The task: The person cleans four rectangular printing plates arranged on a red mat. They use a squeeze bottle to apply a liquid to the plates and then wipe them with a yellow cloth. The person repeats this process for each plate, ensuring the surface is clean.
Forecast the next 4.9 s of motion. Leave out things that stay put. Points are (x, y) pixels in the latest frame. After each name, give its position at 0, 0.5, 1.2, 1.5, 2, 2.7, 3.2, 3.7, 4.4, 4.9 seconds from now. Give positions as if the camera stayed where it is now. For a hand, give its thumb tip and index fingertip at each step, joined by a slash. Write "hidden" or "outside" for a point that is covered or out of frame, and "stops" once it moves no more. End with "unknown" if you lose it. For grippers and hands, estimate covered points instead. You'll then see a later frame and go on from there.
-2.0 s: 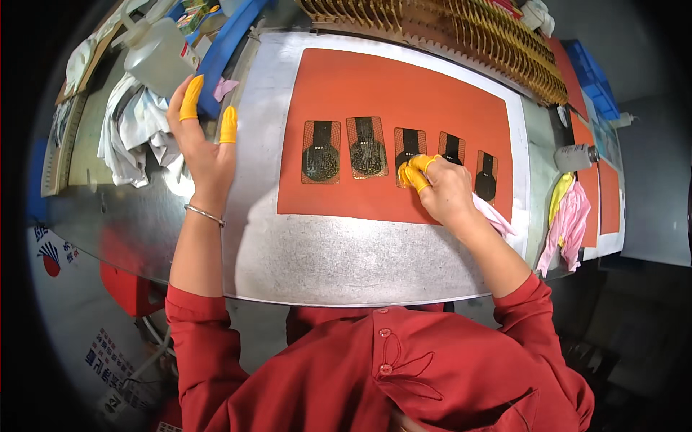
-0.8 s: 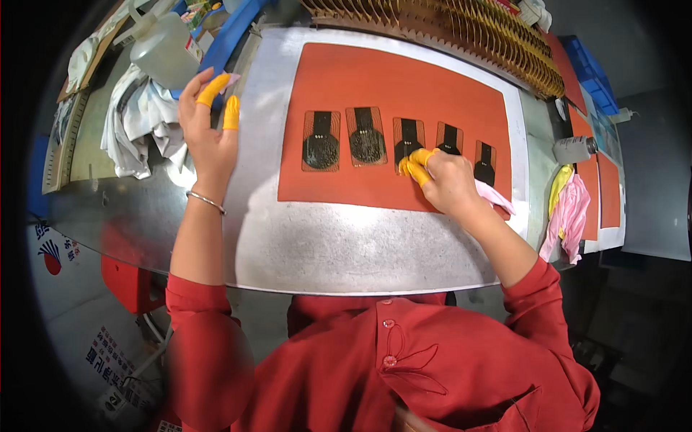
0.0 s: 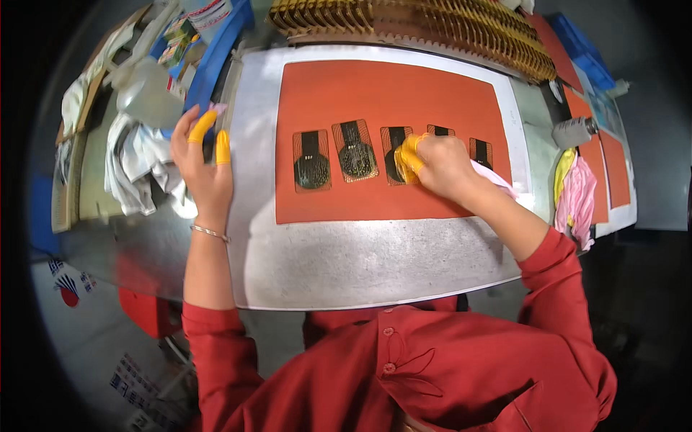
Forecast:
pink cloth wiping pad: (488, 176) (480, 156) (479, 137) (479, 131) (482, 138) (487, 166) (480, 134) (451, 142) (421, 146) (411, 126)
left hand: (223, 135)/(215, 115) (225, 135)/(216, 117) (227, 136)/(217, 115) (226, 136)/(218, 116) (226, 135)/(218, 114) (226, 132)/(221, 113) (229, 136)/(221, 116) (232, 134)/(222, 116) (237, 129)/(227, 115) (237, 131)/(228, 114)
right hand: (412, 154)/(412, 151) (413, 150)/(409, 146) (405, 132)/(407, 130) (405, 133)/(406, 131) (404, 142)/(405, 140) (414, 183)/(415, 178) (399, 131)/(405, 129) (364, 149)/(365, 146) (337, 170)/(337, 164) (323, 148)/(323, 144)

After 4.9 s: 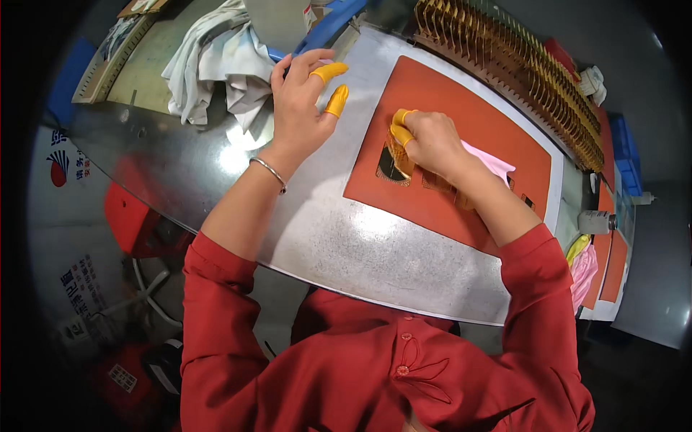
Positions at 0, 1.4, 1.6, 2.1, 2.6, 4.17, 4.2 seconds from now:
pink cloth wiping pad: (486, 161) (347, 6) (348, 5) outside (337, 3) (535, 248) (534, 249)
translucent squeeze bottle: (279, 19) (279, 11) (276, 10) (271, 6) (273, 8) (268, 6) (268, 6)
left hand: (340, 90)/(342, 70) (298, 23)/(262, 12) (299, 22)/(262, 11) (294, 19)/(261, 9) (293, 21)/(259, 13) (339, 97)/(342, 75) (337, 98)/(341, 77)
right hand: (402, 145)/(403, 142) outside outside outside outside (495, 195)/(496, 196) (495, 192)/(496, 194)

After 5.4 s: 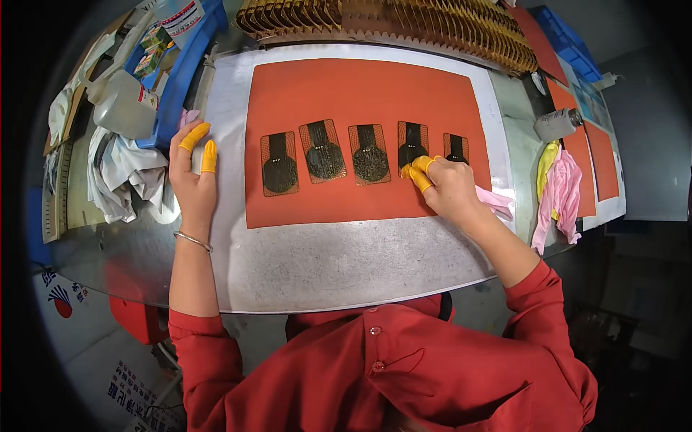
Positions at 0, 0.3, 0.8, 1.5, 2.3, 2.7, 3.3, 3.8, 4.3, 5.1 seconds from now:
pink cloth wiping pad: (490, 201) (491, 196) (494, 185) (498, 169) hidden hidden (486, 153) (493, 160) (522, 227) (520, 226)
right hand: (417, 172)/(420, 170) (417, 163)/(422, 162) (415, 128)/(417, 125) (421, 144)/(421, 142) (415, 127)/(413, 122) (420, 127)/(417, 122) (414, 164)/(415, 164) (443, 181)/(444, 177) (456, 173)/(458, 171) (455, 167)/(455, 164)

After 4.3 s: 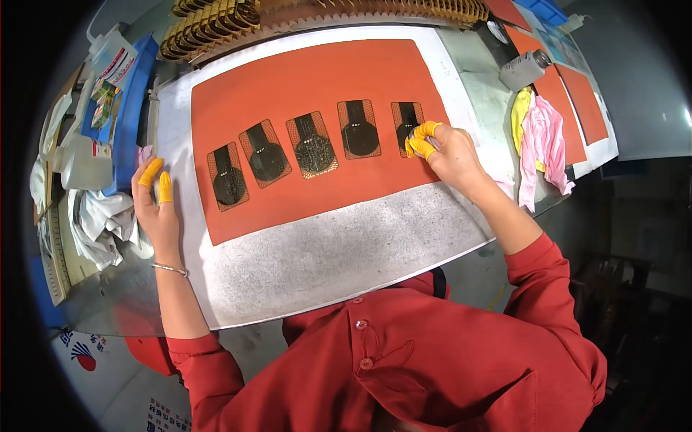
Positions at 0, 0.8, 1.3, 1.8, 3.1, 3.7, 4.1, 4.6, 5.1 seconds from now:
pink cloth wiping pad: (502, 186) (500, 185) (494, 166) (500, 171) (494, 133) (496, 151) (495, 154) (501, 137) (500, 132)
left hand: (165, 176)/(161, 162) (173, 177)/(169, 161) (178, 177)/(178, 164) stops
right hand: (417, 142)/(419, 140) (415, 136)/(415, 133) (413, 129)/(413, 127) (413, 141)/(413, 135) (413, 124)/(411, 119) (422, 147)/(417, 142) (415, 148)/(413, 144) (408, 103)/(411, 97) (411, 112)/(409, 107)

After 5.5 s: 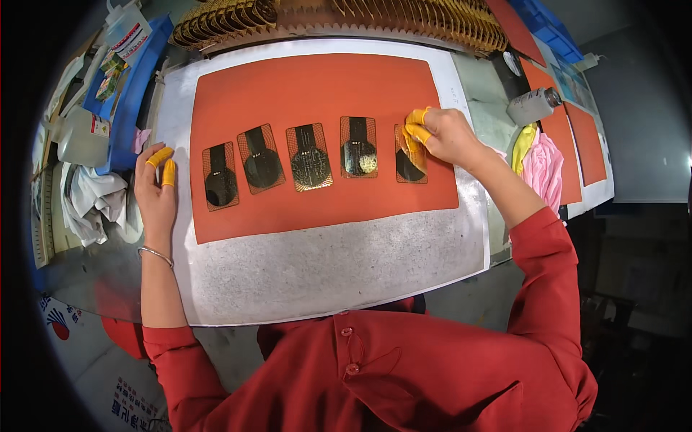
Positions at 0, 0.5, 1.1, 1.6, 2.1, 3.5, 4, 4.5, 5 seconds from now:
pink cloth wiping pad: (497, 154) hidden hidden hidden (426, 138) (323, 130) (468, 227) (476, 187) (482, 189)
left hand: (170, 165)/(169, 153) (170, 164)/(170, 152) (171, 164)/(169, 153) (175, 167)/(175, 153) (179, 166)/(176, 151) (198, 162)/(195, 145) (238, 185)/(214, 128) (402, 193)/(406, 124) (406, 198)/(403, 119)
right hand: (412, 128)/(412, 123) (416, 162)/(415, 156) (406, 134)/(409, 132) (360, 131)/(367, 128) (342, 153)/(340, 149) (244, 176)/(245, 169) (470, 168)/(459, 169) (480, 120)/(475, 118) (481, 122)/(477, 121)

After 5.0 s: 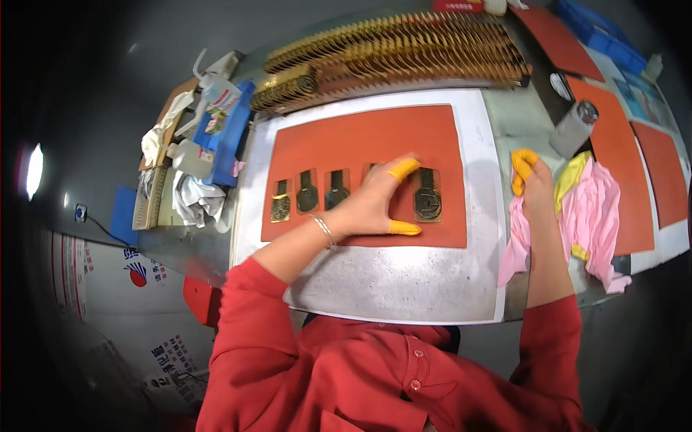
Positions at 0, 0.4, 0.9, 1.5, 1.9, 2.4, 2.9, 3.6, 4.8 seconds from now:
pink cloth wiping pad: (518, 232) (521, 235) (521, 232) (521, 228) (526, 229) (531, 223) (543, 229) (501, 228) (239, 171)
amber plate with black pattern: (336, 189) (336, 190) (336, 192) (344, 197) (344, 205) stops
amber plate with black pattern: (372, 175) (373, 200) (374, 199) (374, 199) (374, 199) (374, 199) (374, 199) (374, 199) hidden
left hand: (414, 233)/(414, 161) (374, 223)/(383, 166) (346, 224)/(342, 160) (338, 222)/(340, 171) (316, 219)/(313, 165) (307, 219)/(302, 175) (292, 226)/(289, 172) (278, 223)/(273, 185) (203, 177)/(191, 170)
right hand: (514, 157)/(510, 156) (516, 157)/(512, 154) (524, 158)/(519, 153) (525, 158)/(520, 152) (531, 158)/(525, 153) (535, 157)/(530, 154) (545, 161)/(540, 157) (511, 156)/(506, 164) (213, 143)/(211, 148)

